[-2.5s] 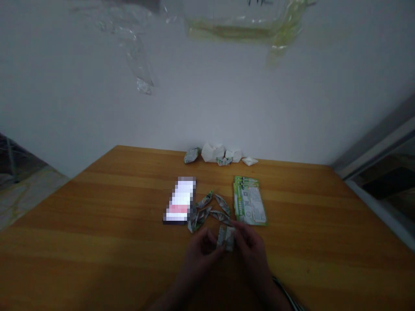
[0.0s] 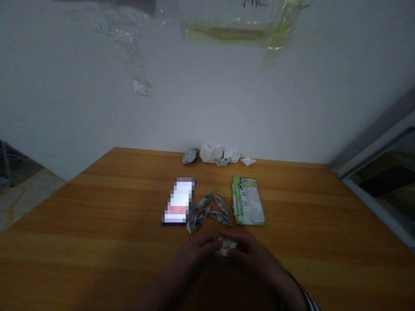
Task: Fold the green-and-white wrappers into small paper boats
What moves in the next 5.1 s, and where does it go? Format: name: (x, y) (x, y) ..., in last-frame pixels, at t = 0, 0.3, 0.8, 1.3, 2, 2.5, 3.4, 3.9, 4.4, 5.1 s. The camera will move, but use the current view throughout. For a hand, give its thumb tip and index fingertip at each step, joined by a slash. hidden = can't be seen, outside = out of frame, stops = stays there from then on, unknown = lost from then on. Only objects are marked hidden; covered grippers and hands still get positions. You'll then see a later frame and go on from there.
small folded paper boat: (227, 247) (228, 247) (226, 242) (223, 239) (222, 241) (223, 239) (222, 246) (223, 234) (216, 254) (222, 233)
left hand: (219, 256)/(223, 251) (219, 247)/(227, 240) (222, 249)/(230, 242) (221, 235)/(222, 237) (219, 238)/(217, 220) (218, 242)/(217, 225) (225, 244)/(223, 250) (218, 233)/(223, 227) unknown
right hand: (228, 252)/(219, 233) (231, 250)/(223, 231) (232, 245)/(231, 243) (230, 234)/(229, 239) (222, 246)/(223, 240) (220, 243)/(225, 250) (231, 240)/(230, 233) (229, 244)/(223, 236) (225, 255)/(218, 251) (229, 239)/(231, 245)

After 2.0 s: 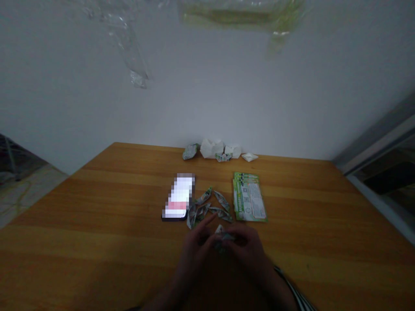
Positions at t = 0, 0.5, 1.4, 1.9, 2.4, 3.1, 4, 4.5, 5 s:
small folded paper boat: (222, 237) (223, 235) (222, 241) (223, 230) (216, 250) (222, 229) (226, 246) (225, 237) (226, 233)
left hand: (219, 234)/(217, 216) (218, 238)/(217, 221) (224, 240)/(223, 246) (218, 229)/(223, 223) unknown
right hand: (222, 242)/(223, 236) (220, 238)/(225, 245) (231, 236)/(230, 229) (229, 240)/(222, 232) (225, 250)/(218, 247) (229, 235)/(231, 241) (221, 245)/(218, 231) (223, 238)/(222, 230) (226, 235)/(220, 229)

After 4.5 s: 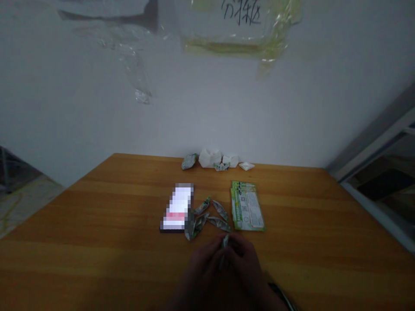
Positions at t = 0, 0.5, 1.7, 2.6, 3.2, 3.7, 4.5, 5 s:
small folded paper boat: (224, 249) (225, 244) (215, 249) (220, 256) (221, 246) (220, 246) (221, 242) (221, 240)
left hand: (224, 252)/(231, 240) (226, 255)/(235, 243) (217, 251)/(212, 240) (217, 244)/(216, 255) (218, 254)/(215, 261) (215, 247)/(205, 248) (201, 241)/(207, 231) (207, 242)/(212, 226)
right hand: (222, 249)/(221, 241) (225, 246)/(219, 240) (224, 247)/(222, 240) (223, 247)/(224, 251) (234, 240)/(232, 244) (228, 246)/(230, 246) (241, 236)/(233, 220) (247, 229)/(238, 219)

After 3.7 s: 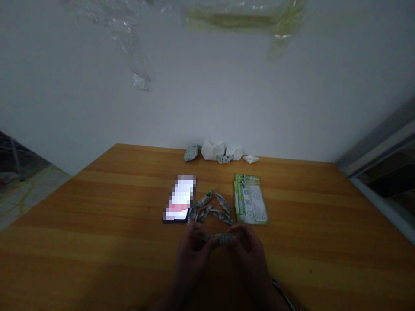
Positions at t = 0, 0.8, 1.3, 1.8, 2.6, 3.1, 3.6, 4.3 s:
green-and-white wrapper: (250, 200) (250, 200) (250, 200) (243, 207) (223, 242) (220, 237) (223, 237) (227, 241)
left hand: (217, 238)/(207, 239) (203, 232)/(208, 222) (208, 234)/(214, 218) (217, 239)/(218, 218) (214, 233)/(209, 235) (199, 221)/(214, 222) unknown
right hand: (230, 238)/(232, 238) (243, 229)/(235, 213) (250, 222)/(240, 211) (254, 225)/(245, 221) (234, 257)/(227, 229) (231, 246)/(226, 233) (231, 233)/(232, 235) (237, 230)/(234, 222)

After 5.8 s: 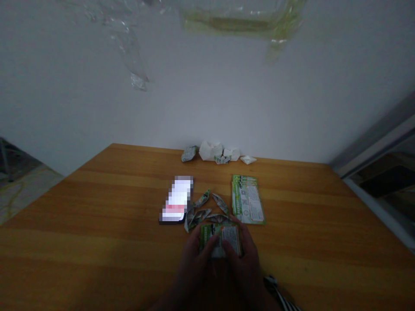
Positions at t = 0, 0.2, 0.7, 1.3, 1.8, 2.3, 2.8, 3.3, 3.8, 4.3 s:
green-and-white wrapper: (220, 240) (220, 240) (218, 239) (215, 234) (219, 230) (223, 228) (219, 251) (220, 237) stops
left hand: (217, 234)/(214, 227) (216, 234)/(214, 228) (211, 233)/(209, 226) (218, 241)/(209, 220) (212, 237)/(202, 218) (216, 237)/(203, 221) (222, 244)/(221, 240) (220, 234)/(224, 239) (215, 233)/(222, 234) (217, 233)/(220, 231)
right hand: (227, 241)/(232, 220) (229, 236)/(228, 220) (220, 243)/(217, 242) (228, 239)/(225, 248) (233, 232)/(231, 245) (229, 231)/(227, 242) (230, 233)/(227, 245) (233, 241)/(229, 242) (237, 233)/(234, 243) (232, 240)/(233, 249)

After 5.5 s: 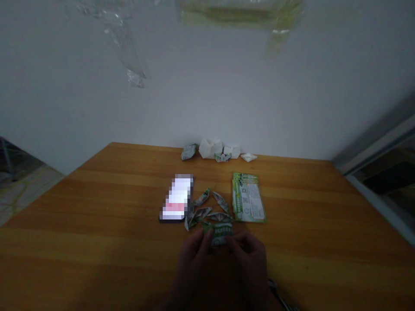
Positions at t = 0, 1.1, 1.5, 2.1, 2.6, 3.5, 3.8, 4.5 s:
green-and-white wrapper: (219, 234) (218, 233) (220, 236) (221, 237) (222, 237) (212, 246) (221, 235) (223, 237)
left hand: (218, 231)/(219, 239) (208, 232)/(213, 240) (211, 235)/(217, 234) (216, 235)/(220, 241) (220, 240)/(221, 228) (209, 229)/(210, 213) unknown
right hand: (227, 237)/(230, 246) (226, 237)/(228, 238) (224, 239)/(233, 239) (227, 239)/(226, 242) (227, 237)/(225, 235) (219, 267)/(215, 234) (225, 246)/(219, 237) (228, 239)/(229, 240)

